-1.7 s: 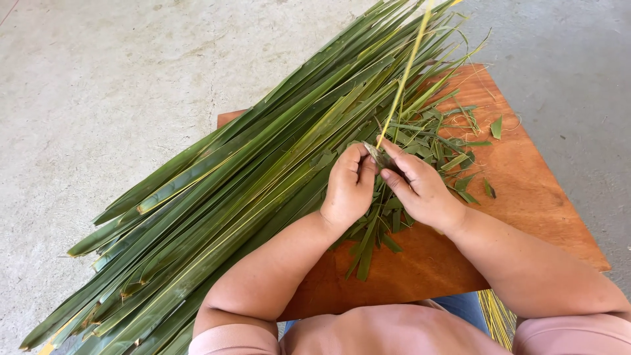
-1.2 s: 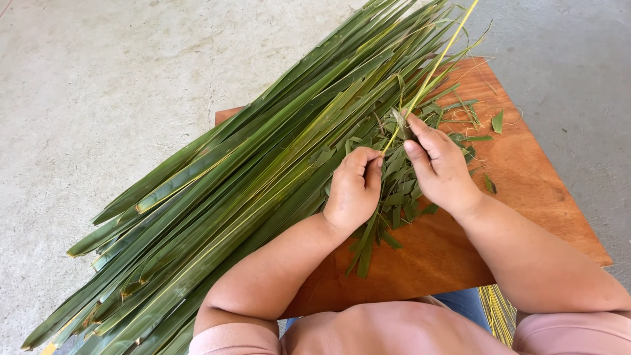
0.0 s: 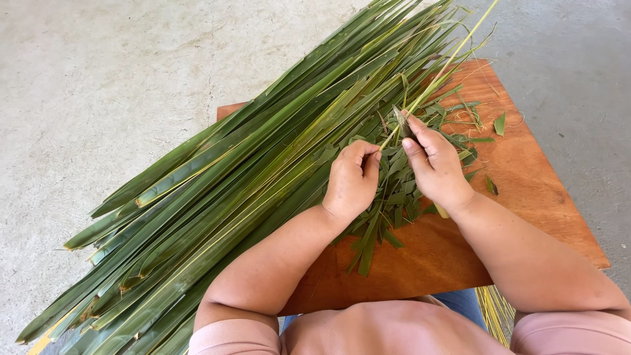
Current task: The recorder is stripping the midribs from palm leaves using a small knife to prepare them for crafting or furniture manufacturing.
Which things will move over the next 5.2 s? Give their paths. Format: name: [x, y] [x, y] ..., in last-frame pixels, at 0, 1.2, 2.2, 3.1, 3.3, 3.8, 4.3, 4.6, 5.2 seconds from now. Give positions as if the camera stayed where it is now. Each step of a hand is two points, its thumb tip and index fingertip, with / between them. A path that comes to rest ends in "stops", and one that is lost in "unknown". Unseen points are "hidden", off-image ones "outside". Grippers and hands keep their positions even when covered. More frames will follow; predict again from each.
small knife with yellow and black handle: [421, 161] [372, 190] [400, 155] [370, 193] [396, 152] [371, 193] [396, 154] [365, 214] [378, 192]
thin yellow-green palm midrib: [422, 97] [358, 108] [380, 111] [343, 148] [349, 151] [345, 145] [351, 145] [339, 148] [349, 147]
left hand: [376, 153]/[376, 151] [324, 189]/[325, 188] [332, 203]/[335, 201] [324, 194]/[336, 198] [328, 199]/[339, 203] [329, 198]/[340, 199] [330, 198]/[340, 199] [323, 191]/[333, 195] [329, 198]/[340, 200]
right hand: [405, 144]/[404, 113] [353, 172]/[355, 146] [386, 125]/[378, 112] [348, 175]/[342, 157] [379, 126]/[376, 108] [349, 180]/[344, 146] [383, 129]/[377, 103] [342, 202]/[328, 173] [354, 170]/[343, 147]

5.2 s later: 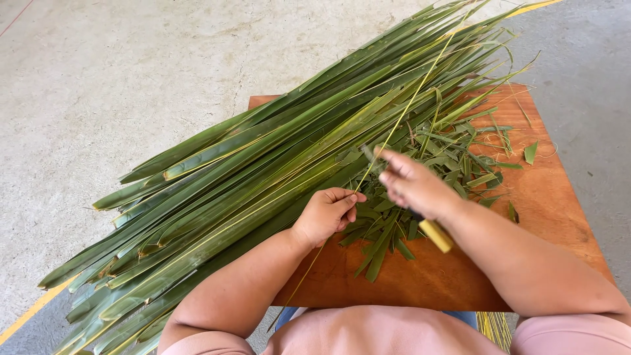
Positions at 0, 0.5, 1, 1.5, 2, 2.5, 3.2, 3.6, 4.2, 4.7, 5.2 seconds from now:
small knife with yellow and black handle: [404, 198] [403, 191] [402, 196] [405, 195] [402, 193] [435, 158] [427, 160] [412, 174] [407, 180] [400, 188] [397, 194]
thin yellow-green palm midrib: [381, 151] [381, 151] [382, 158] [382, 160] [382, 163] [392, 166] [404, 150] [395, 156] [399, 147] [394, 152] [381, 152]
left hand: [355, 197]/[365, 201] [356, 198]/[365, 200] [357, 199]/[366, 201] [357, 204]/[366, 204] [358, 203]/[364, 202] [361, 209]/[369, 209] [371, 208]/[377, 195] [364, 201]/[375, 191] [351, 199]/[363, 176] [336, 201]/[348, 175] [361, 180]/[367, 174]
right hand: [383, 174]/[374, 151] [384, 170]/[376, 149] [384, 174]/[379, 153] [390, 168]/[384, 150] [384, 170]/[385, 150] [424, 129]/[422, 126] [420, 133]/[419, 127] [409, 149]/[407, 142] [401, 153]/[402, 150] [395, 156]/[396, 156] [380, 170]/[376, 162]

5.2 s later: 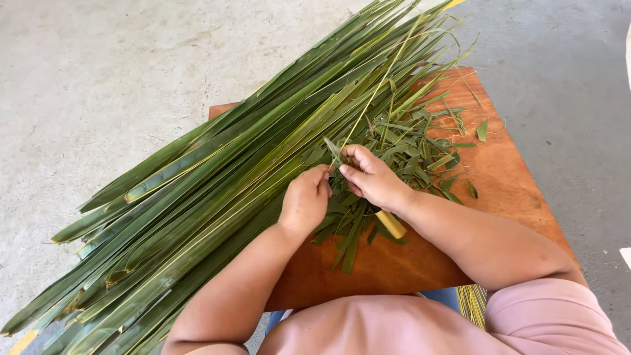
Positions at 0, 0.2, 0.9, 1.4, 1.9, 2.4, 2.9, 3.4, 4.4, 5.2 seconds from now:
small knife with yellow and black handle: [363, 187] [362, 190] [381, 174] [371, 182] [386, 162] [382, 166] [377, 171] [408, 140] [476, 109] [391, 167]
thin yellow-green palm midrib: [343, 148] [341, 152] [341, 149] [342, 150] [340, 149] [344, 148] [345, 149] [357, 144] [372, 143] [355, 129]
left hand: [326, 178]/[332, 171] [323, 180]/[327, 174] [315, 181]/[318, 176] [316, 181]/[317, 176] [315, 180]/[316, 178] [318, 181]/[319, 180] [318, 183]/[317, 179] [320, 185]/[320, 183] [319, 186]/[319, 185] [310, 179]/[310, 178]
right hand: [344, 166]/[340, 158] [340, 174]/[334, 166] [360, 155]/[353, 141] [355, 162]/[348, 143] [373, 136]/[369, 116] [368, 143]/[363, 124] [366, 147]/[362, 129] [401, 109]/[401, 97] [480, 75]/[485, 65] [372, 143]/[366, 124]

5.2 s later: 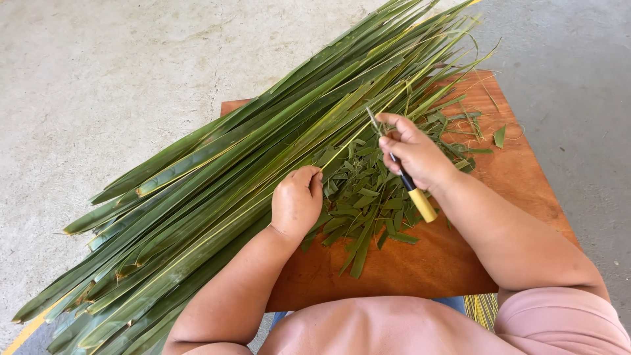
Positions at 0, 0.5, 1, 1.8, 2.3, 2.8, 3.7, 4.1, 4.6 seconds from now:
small knife with yellow and black handle: [399, 165] [402, 160] [431, 131] [403, 158] [414, 147] [456, 125] [504, 104] [492, 117] [430, 146]
thin yellow-green palm midrib: [365, 126] [367, 130] [366, 125] [373, 118] [379, 119] [384, 124] [392, 128] [381, 104] [406, 98]
left hand: [318, 175]/[317, 174] [321, 177]/[320, 174] [320, 179]/[324, 180] [324, 181]/[327, 180] [325, 178]/[324, 177] [323, 176]/[323, 177] [323, 178]/[321, 178] [314, 174]/[313, 172] [331, 177]/[329, 172]
right hand: [381, 141]/[375, 121] [390, 128]/[384, 114] [424, 99]/[423, 86] [387, 133]/[380, 110] [402, 119]/[397, 100] [451, 83]/[448, 69] [512, 65]/[514, 49] [483, 90]/[486, 57] [419, 115]/[405, 101]

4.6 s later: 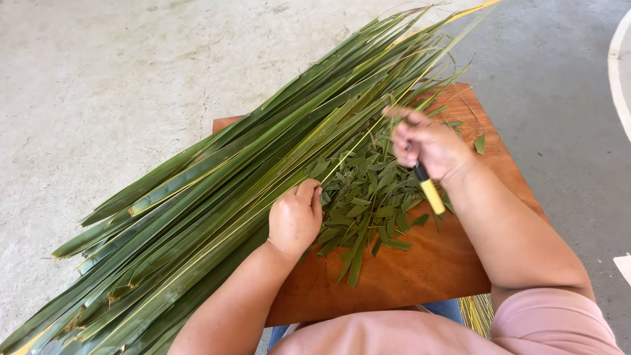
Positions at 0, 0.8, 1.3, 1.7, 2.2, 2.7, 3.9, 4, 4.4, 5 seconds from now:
small knife with yellow and black handle: [413, 158] [382, 187] [464, 123] [441, 148] [399, 188] [393, 191] [376, 212] [376, 214] [365, 227] [394, 191]
thin yellow-green palm midrib: [387, 112] [386, 99] [424, 96] [410, 103] [415, 103] [400, 106] [359, 102] [330, 104] [304, 93] [272, 99]
left hand: [319, 191]/[317, 186] [318, 192]/[321, 188] [319, 190]/[319, 186] [317, 189]/[317, 182] [315, 187]/[316, 180] [317, 191]/[318, 185] [322, 197]/[331, 198] [314, 196]/[318, 178] [320, 188]/[329, 186] [299, 161]/[304, 160]
right hand: [401, 129]/[387, 115] [366, 170]/[347, 154] [468, 98]/[447, 74] [435, 125]/[416, 105] [377, 168]/[355, 152] [369, 178]/[347, 161] [346, 198]/[329, 200] [344, 201]/[334, 205] [338, 224]/[327, 222] [365, 202]/[350, 183]

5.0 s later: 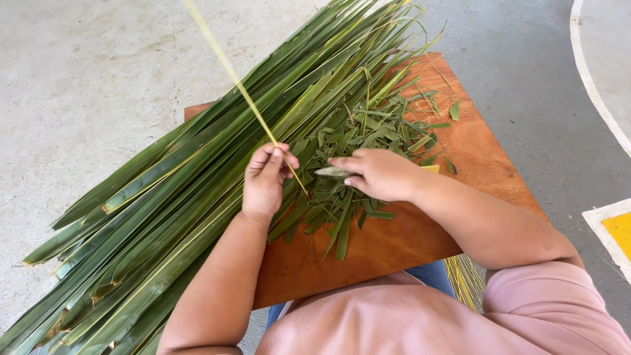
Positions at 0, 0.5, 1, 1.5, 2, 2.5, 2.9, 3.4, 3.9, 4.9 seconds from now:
small knife with yellow and black handle: [375, 172] [376, 168] [376, 168] [376, 168] [360, 175] [385, 150] [377, 165] [412, 144] [413, 142] [401, 151]
thin yellow-green palm midrib: [240, 87] [438, 78] outside hidden hidden hidden hidden hidden hidden hidden
long green palm leaf: hidden hidden hidden hidden hidden [276, 152] [289, 148] [307, 158] [307, 155] [321, 172]
left hand: [276, 150]/[281, 148] [359, 206]/[362, 198] [355, 219]/[354, 210] [328, 187]/[327, 180] [298, 143]/[290, 135] [287, 145]/[286, 136] [313, 135]/[300, 133] [338, 150]/[321, 152] [333, 147]/[325, 144] [345, 160]/[347, 156]
right hand: [347, 185]/[330, 168] [386, 157]/[376, 151] outside [455, 187]/[447, 153] [369, 186]/[364, 175] [381, 153]/[376, 142] [369, 154]/[367, 145] [394, 130]/[399, 123] [397, 138]/[401, 140] [384, 136]/[394, 137]

